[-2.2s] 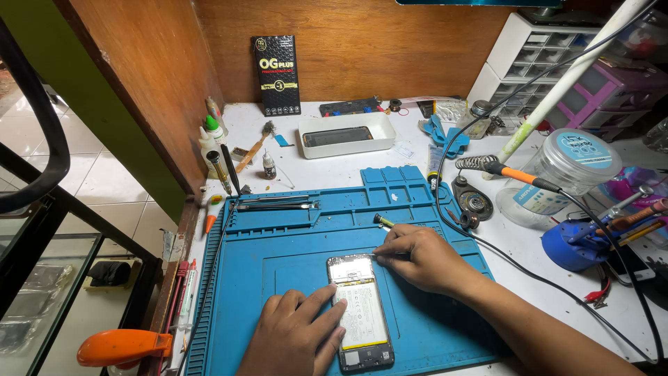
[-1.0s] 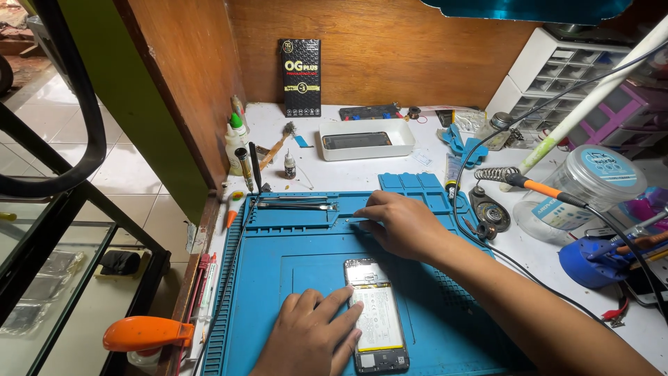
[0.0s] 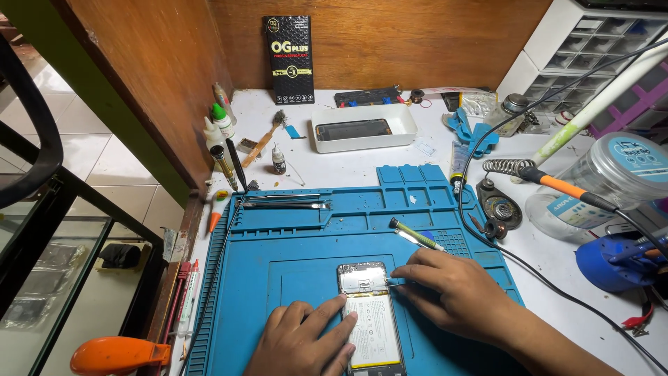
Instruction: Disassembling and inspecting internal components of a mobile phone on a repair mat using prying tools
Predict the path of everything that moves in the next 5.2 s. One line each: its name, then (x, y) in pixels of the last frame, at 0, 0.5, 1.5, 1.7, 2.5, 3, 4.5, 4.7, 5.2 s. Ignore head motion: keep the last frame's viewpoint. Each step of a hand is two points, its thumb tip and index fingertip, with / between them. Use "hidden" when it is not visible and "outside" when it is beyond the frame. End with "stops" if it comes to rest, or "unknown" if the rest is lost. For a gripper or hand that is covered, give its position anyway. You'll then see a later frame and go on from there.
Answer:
green precision screwdriver: (415, 234) (415, 234) (415, 234) (415, 234) (415, 234) (415, 234) (360, 235) (352, 236) (351, 241)
small light-blue plastic pry pick: (395, 282) (392, 275) (384, 273) hidden hidden hidden hidden hidden hidden
right hand: (403, 291)/(390, 277) (399, 282)/(390, 268) (387, 281)/(379, 270) (362, 274)/(360, 269) (358, 275)/(351, 273) (362, 281)/(364, 281) (361, 263)/(352, 224) (350, 255)/(347, 235) (347, 260)/(347, 248)

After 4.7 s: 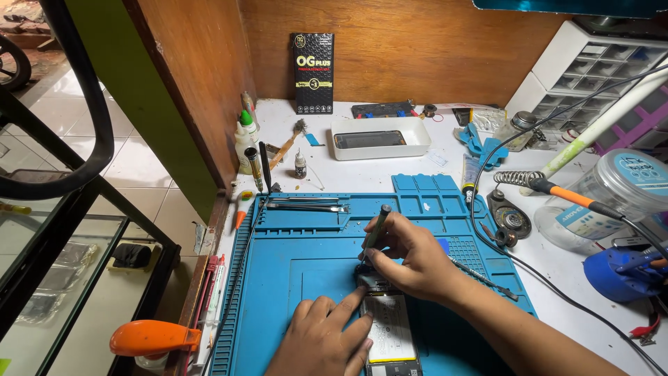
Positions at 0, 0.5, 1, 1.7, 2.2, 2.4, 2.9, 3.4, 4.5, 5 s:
opened smartphone with exposed battery: (388, 323) (388, 322) (386, 321) (389, 321) (385, 323) (380, 320) (375, 318) (378, 319) (390, 320) (390, 320)
left hand: (368, 344)/(367, 318) (368, 343)/(370, 315) (376, 370)/(374, 349) outside/(378, 367) outside/(380, 363) (368, 372)/(361, 354) (357, 373)/(360, 348) outside/(362, 350) outside/(383, 366) outside/(382, 364)
right hand: (370, 254)/(367, 234) (366, 258)/(367, 247) (367, 259)/(368, 249) (371, 254)/(358, 205) (376, 233)/(371, 203) (373, 244)/(370, 207) (379, 230)/(374, 205) (377, 232)/(368, 199) (367, 236)/(364, 203) (374, 239)/(359, 203)

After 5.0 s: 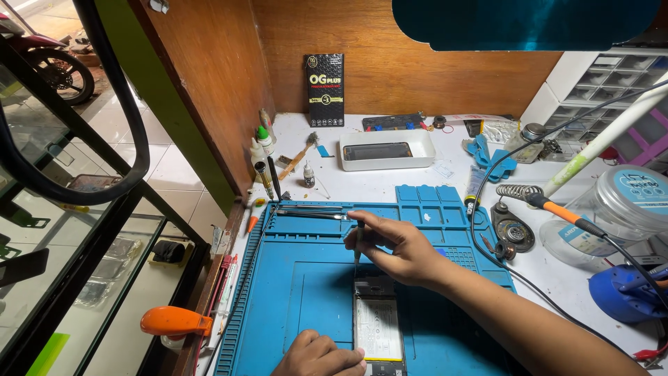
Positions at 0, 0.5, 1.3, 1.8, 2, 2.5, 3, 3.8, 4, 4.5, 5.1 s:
opened smartphone with exposed battery: (378, 324) (377, 326) (378, 323) (384, 296) (385, 291) (392, 291) (396, 290) (418, 280) (386, 317) (331, 318) (340, 321)
green precision screwdriver: (358, 243) (377, 230) (425, 255) stops
left hand: outside/(366, 364) outside/(365, 367) outside/(361, 359) outside/(376, 372) outside outside outside/(372, 375) outside/(375, 370) (367, 348)/(354, 309) (321, 327)/(317, 302) (330, 340)/(332, 314)
right hand: (361, 248)/(346, 215) (384, 235)/(371, 205) (410, 346)/(414, 295) (395, 310)/(396, 311) (409, 310)/(388, 290) (412, 307)/(394, 286) (415, 314)/(387, 290) (430, 282)/(414, 270) (394, 328)/(385, 304) (380, 266)/(369, 268) (378, 263)/(374, 261)

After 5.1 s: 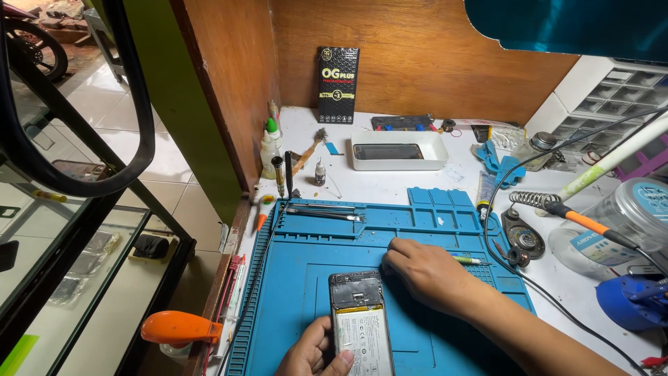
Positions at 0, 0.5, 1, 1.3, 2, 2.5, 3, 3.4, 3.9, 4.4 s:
green precision screwdriver: (460, 260) (460, 260) (460, 260) (460, 260) (460, 260) (460, 260) (460, 260) (453, 257) (425, 262) (410, 265)
long silver metal pry tool: (485, 291) (485, 291) (485, 291) (485, 291) (485, 291) (479, 284) (484, 279) (494, 280) (514, 281) (514, 281)
right hand: (397, 269)/(393, 266) (402, 266)/(397, 267) (401, 225)/(401, 230) (394, 214)/(389, 218) (419, 228)/(417, 226) (484, 291)/(471, 277) (511, 294)/(495, 278) (466, 261)/(450, 244) (397, 278)/(405, 257) (385, 281)/(395, 260)

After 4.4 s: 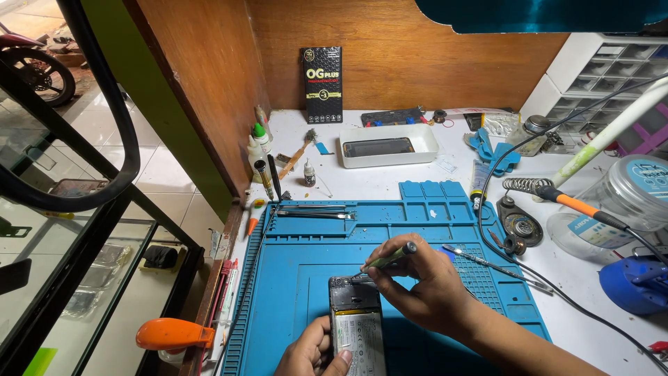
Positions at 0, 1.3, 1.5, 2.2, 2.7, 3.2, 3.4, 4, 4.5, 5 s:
green precision screwdriver: (386, 260) (380, 257) (379, 258) (360, 263) (356, 266) (361, 262) stops
right hand: (372, 278)/(381, 257) (375, 267)/(374, 235) (381, 269)/(385, 224) (363, 273)/(366, 234) (353, 269)/(353, 237) (357, 270)/(367, 240) (359, 268)/(368, 246) (369, 261)/(369, 242) (372, 256)/(371, 233) (372, 251)/(373, 223)

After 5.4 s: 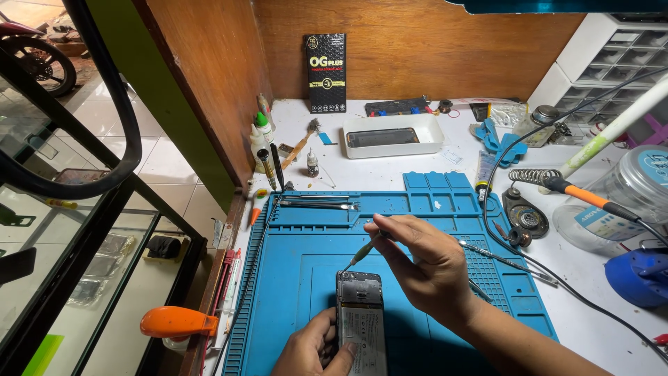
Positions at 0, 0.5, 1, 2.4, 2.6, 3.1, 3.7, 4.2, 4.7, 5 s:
green precision screwdriver: (366, 249) (367, 251) (368, 252) (366, 249) (368, 251) (368, 251) (414, 270) hidden hidden hidden
right hand: (374, 245)/(374, 218) (367, 258)/(375, 228) (373, 252)/(380, 224) (376, 248)/(374, 226) (371, 257)/(378, 231) (377, 248)/(380, 212) (413, 283)/(401, 275) (354, 276)/(348, 278) (350, 278)/(355, 276) (345, 273)/(356, 274)

